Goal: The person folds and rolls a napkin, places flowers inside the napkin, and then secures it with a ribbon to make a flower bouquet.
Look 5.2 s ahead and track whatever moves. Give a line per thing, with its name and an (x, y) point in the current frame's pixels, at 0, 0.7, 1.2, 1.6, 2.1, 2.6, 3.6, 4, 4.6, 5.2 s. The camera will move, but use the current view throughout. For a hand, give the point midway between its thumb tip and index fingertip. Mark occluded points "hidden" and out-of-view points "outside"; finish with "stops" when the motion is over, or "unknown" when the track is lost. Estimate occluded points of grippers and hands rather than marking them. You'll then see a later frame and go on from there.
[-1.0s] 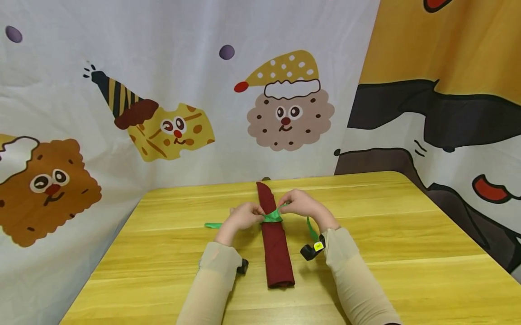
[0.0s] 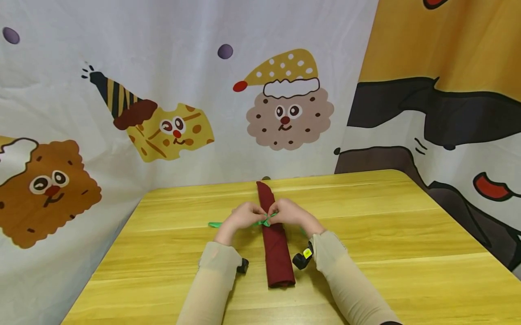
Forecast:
right hand: (269, 223) (278, 217) (269, 221) (273, 218) (280, 213) (270, 221) (276, 205) (277, 209) stops

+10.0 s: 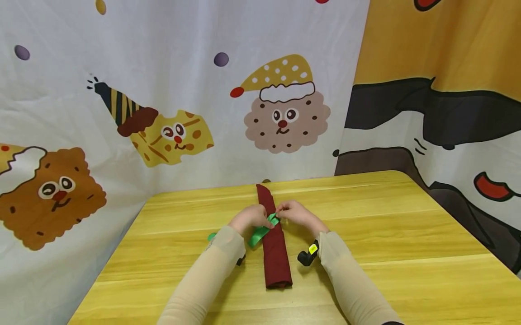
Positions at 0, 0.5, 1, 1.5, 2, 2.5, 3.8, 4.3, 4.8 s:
left hand: (269, 226) (268, 226) (268, 226) (266, 225) (258, 219) (256, 218) (243, 227) (243, 230) (232, 232)
right hand: (278, 215) (277, 220) (277, 221) (280, 217) (290, 220) (308, 219) (345, 217) (339, 213) (333, 211)

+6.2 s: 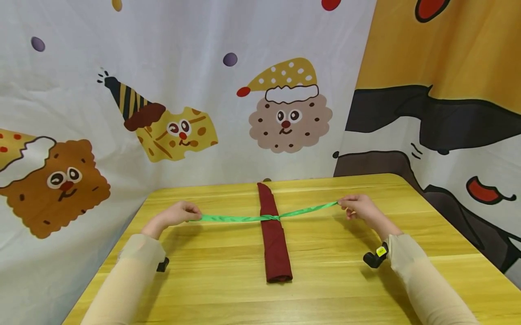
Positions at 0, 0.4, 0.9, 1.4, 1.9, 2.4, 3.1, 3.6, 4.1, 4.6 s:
left hand: (201, 218) (196, 219) (194, 222) (192, 219) (190, 218) (191, 220) (184, 225) (180, 228) (181, 228) (188, 226)

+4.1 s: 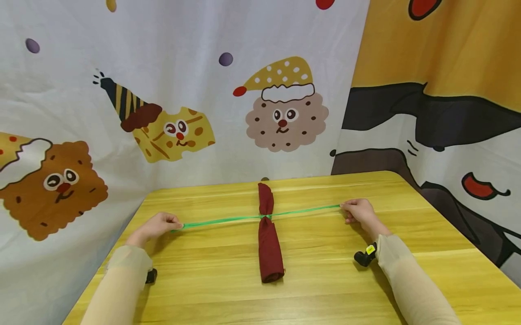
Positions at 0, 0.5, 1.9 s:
left hand: (179, 228) (186, 226) (164, 196)
right hand: (344, 205) (343, 207) (354, 186)

